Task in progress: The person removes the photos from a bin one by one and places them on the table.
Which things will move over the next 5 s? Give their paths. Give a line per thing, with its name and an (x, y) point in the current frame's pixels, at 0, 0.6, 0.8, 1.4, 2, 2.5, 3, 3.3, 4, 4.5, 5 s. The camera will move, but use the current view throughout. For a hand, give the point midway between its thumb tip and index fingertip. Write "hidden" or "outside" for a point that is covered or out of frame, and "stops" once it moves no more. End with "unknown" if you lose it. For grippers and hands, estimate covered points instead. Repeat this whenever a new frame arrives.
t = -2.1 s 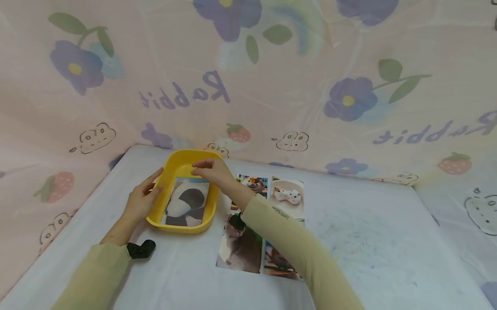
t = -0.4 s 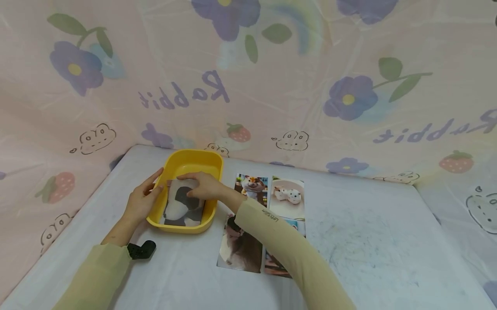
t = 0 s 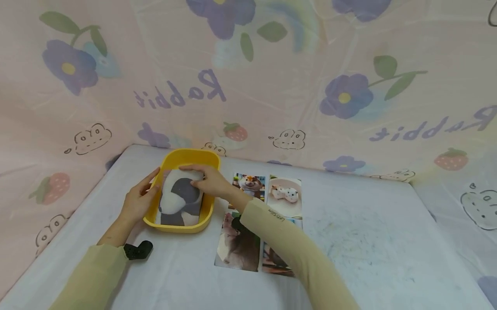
gray and white abstract photo: (182, 198) (206, 186) (226, 187) (270, 192) (310, 195) (325, 200) (325, 203) stops
right hand: (185, 176) (215, 163) (232, 165) (274, 170) (314, 173) (322, 179) (324, 184) (324, 184) (285, 176) (245, 171) (211, 167)

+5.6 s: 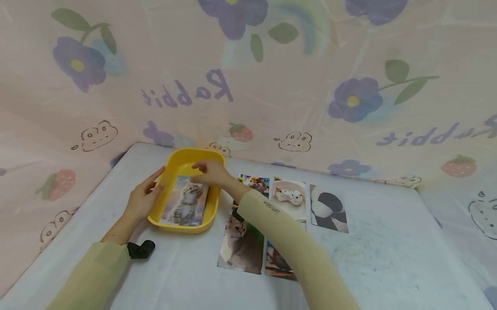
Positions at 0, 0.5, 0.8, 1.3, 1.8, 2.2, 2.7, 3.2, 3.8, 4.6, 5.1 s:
gray kitten photo with pastel sky: (186, 201) (186, 202) (185, 202) (186, 203) (186, 199) (185, 198) (189, 193) (213, 182) (267, 192) (320, 224) (336, 251)
right hand: (192, 174) (189, 181) (190, 182) (190, 182) (187, 180) (186, 182) (195, 172) (226, 161) (277, 172) (322, 202) (335, 227)

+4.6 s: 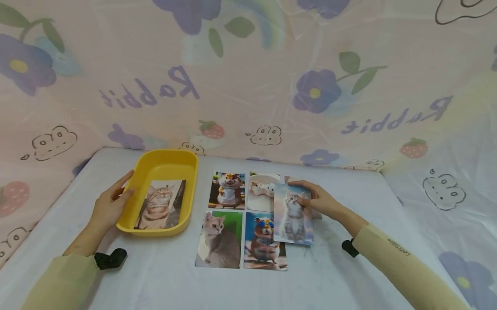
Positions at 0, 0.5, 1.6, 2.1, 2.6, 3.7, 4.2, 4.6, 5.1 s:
gray kitten photo with pastel sky: (293, 214) (309, 238) (309, 249) stops
right hand: (295, 193) (308, 216) (306, 224) (263, 203) (220, 189) (156, 185) stops

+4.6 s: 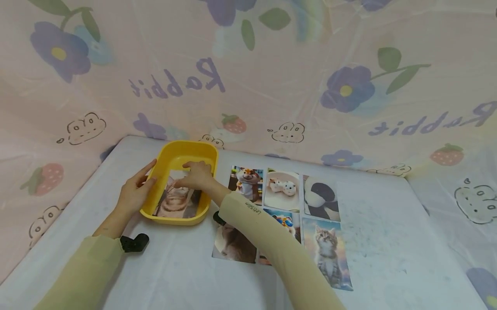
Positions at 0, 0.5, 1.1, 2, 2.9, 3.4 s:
orange tabby cat photo: (178, 194) (175, 189) (192, 179) (277, 192) (348, 215) (364, 222)
right hand: (179, 176) (179, 174) (200, 160) (286, 173) (354, 196) (369, 201)

